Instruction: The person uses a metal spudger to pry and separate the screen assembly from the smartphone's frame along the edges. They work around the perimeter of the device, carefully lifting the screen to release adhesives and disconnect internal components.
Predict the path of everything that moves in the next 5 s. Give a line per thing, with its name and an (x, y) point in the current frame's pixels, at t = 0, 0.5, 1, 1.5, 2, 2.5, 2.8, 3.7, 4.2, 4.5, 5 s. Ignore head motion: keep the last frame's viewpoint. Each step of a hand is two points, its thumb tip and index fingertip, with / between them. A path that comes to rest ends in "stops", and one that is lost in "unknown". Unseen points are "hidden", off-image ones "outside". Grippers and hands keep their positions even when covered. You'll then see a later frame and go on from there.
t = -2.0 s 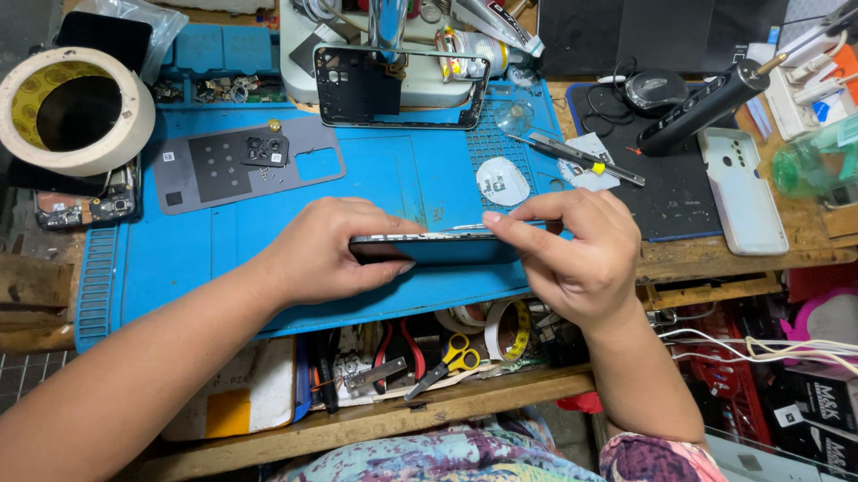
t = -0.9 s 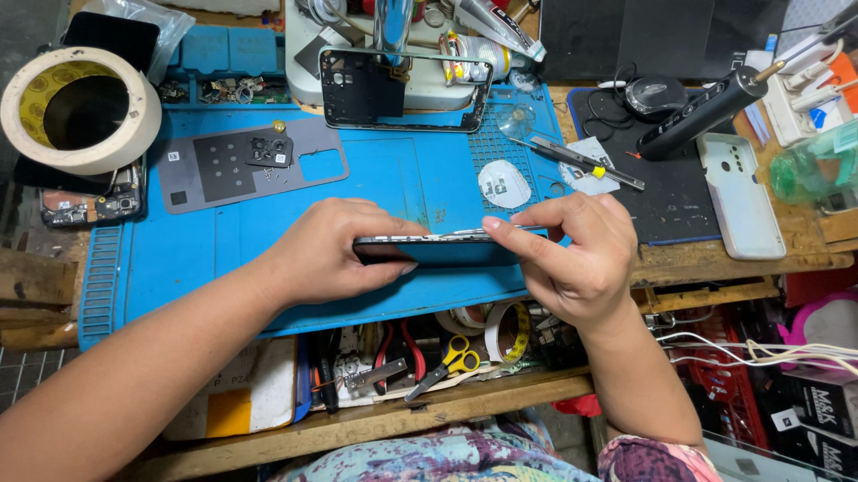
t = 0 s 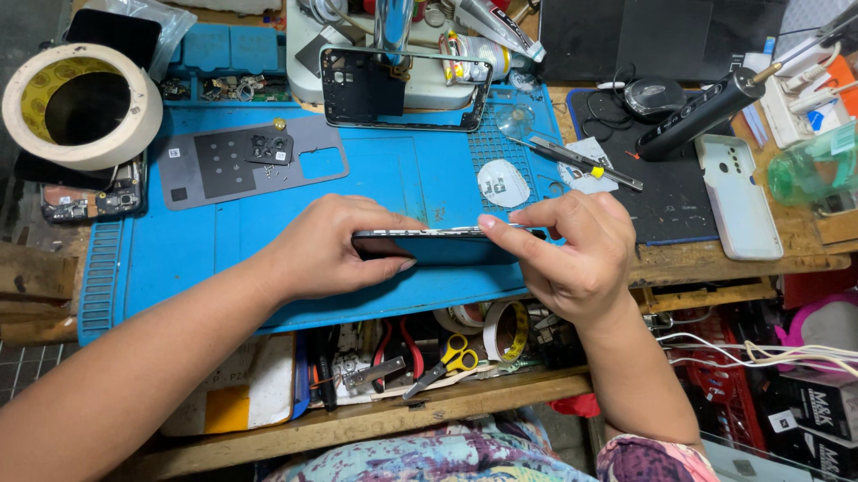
opened smartphone: (438, 245) (438, 250) (437, 253) (439, 240) (443, 247) (448, 243) (449, 250) (450, 245) (446, 214) (444, 211) (437, 211)
metal tweezers: (515, 226) (519, 229) (499, 236) (515, 221) (512, 234) (519, 282) (526, 305) (539, 277) (519, 203) (506, 192) (511, 189)
left hand: (404, 269)/(422, 233) (403, 272)/(424, 241) (401, 273)/(425, 243) (406, 268)/(422, 230) (403, 270)/(422, 236) (389, 243)/(437, 231) (401, 247)/(404, 217) (401, 251)/(400, 228) (401, 236)/(396, 213) stops
right hand: (521, 241)/(486, 223) (511, 242)/(506, 225) (500, 241)/(513, 236) (498, 235)/(528, 189) (496, 265)/(500, 231) (520, 242)/(511, 236) (516, 243)/(515, 244) (515, 238)/(521, 233) (494, 224)/(506, 205) (486, 229)/(496, 178) (518, 201)/(478, 180)

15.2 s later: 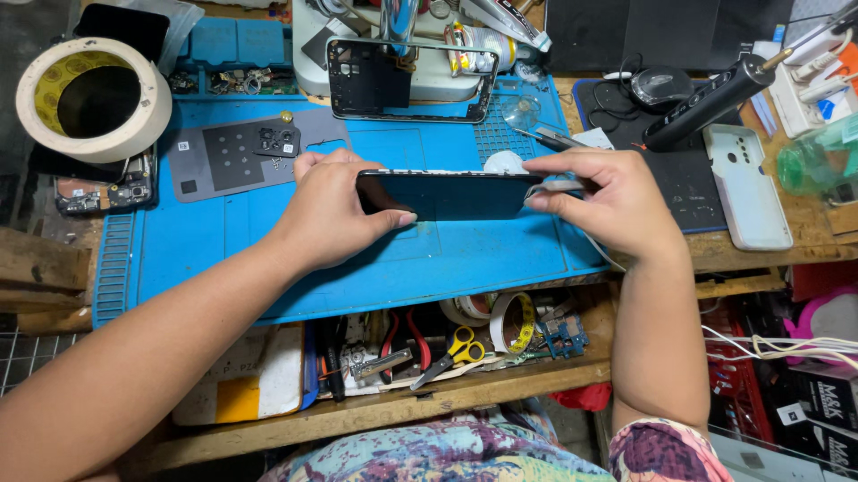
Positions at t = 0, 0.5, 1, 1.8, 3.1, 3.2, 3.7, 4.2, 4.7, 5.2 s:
opened smartphone: (445, 194) (437, 185) (433, 186) (431, 192) (427, 206) (426, 207) (427, 206) (426, 205) (426, 204) (437, 209)
metal tweezers: (558, 185) (538, 168) (533, 171) (525, 179) (520, 185) (519, 186) (521, 185) (518, 185) (521, 184) (533, 190)
left hand: (408, 223)/(388, 192) (406, 223)/(390, 148) (402, 223)/(380, 136) (400, 227)/(393, 152) (392, 242)/(391, 186) (391, 241)/(388, 185) (392, 245)/(387, 196) (392, 243)/(389, 199) (391, 240)/(383, 194) (401, 246)/(395, 200)
right hand: (541, 201)/(532, 171) (520, 187)/(517, 175) (514, 189)/(503, 166) (510, 196)/(496, 171) (502, 203)/(495, 187) (503, 202)/(496, 185) (503, 203)/(496, 185) (503, 202)/(493, 185) (505, 202)/(495, 183) (518, 203)/(506, 181)

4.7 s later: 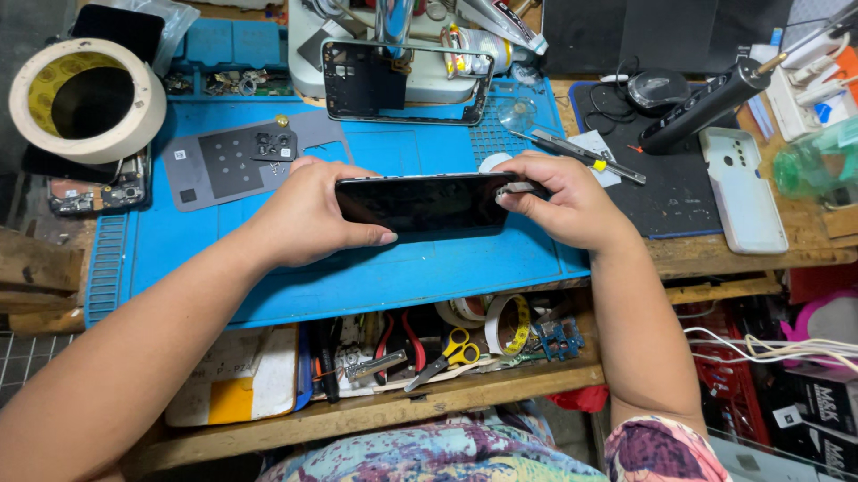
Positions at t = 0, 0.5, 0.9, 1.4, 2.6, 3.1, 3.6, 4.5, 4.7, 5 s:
opened smartphone: (422, 206) (434, 211) (436, 207) (431, 202) (430, 203) (437, 205) (439, 203) stops
metal tweezers: (517, 187) (525, 194) (525, 192) (521, 191) (557, 202) (554, 205) (627, 179) (647, 205) stops
left hand: (387, 242)/(380, 196) (397, 248)/(392, 202) (405, 245)/(399, 210) (401, 243)/(394, 210) (399, 243)/(395, 211) (405, 244)/(403, 205) (414, 232)/(405, 205) stops
right hand: (501, 205)/(492, 186) (515, 206)/(502, 184) (520, 203)/(505, 180) (523, 201)/(500, 177) (533, 218)/(538, 203) (531, 215)/(541, 201) (626, 192)/(618, 168) (719, 314)/(717, 307) (707, 356)/(702, 351) (762, 341)/(754, 333)

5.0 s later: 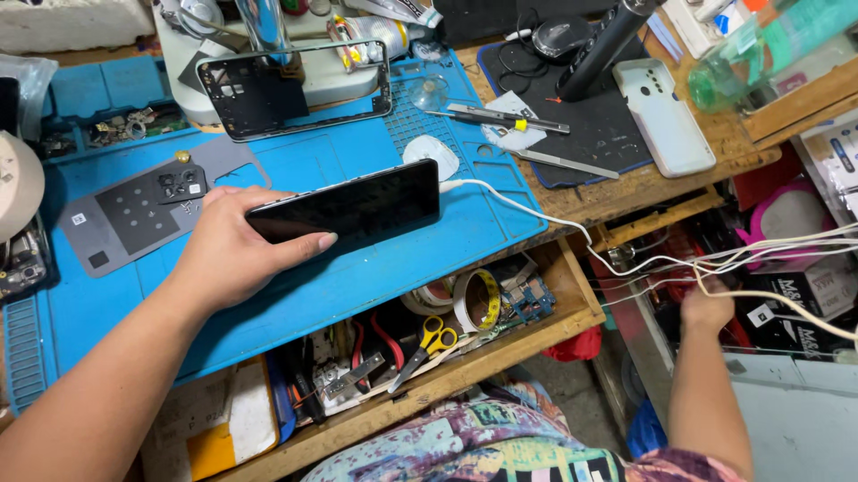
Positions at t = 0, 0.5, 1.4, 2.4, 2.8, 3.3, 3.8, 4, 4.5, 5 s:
black cable with green light: hidden hidden hidden hidden (647, 365) (578, 333) (485, 279) (455, 326) (491, 295) (517, 226)
left hand: (325, 244)/(311, 221) (320, 247)/(304, 221) (319, 247)/(302, 220) (315, 251)/(299, 220) (312, 249)/(293, 216) (309, 251)/(294, 217) stops
right hand: (699, 263)/(691, 257) (726, 237)/(734, 230) (755, 247)/(751, 251) (551, 326)/(555, 305) (628, 339)/(620, 329) (621, 302)/(636, 279) (547, 278)/(554, 250) (479, 351)/(459, 326) (451, 383)/(422, 389) (479, 224)/(476, 191)

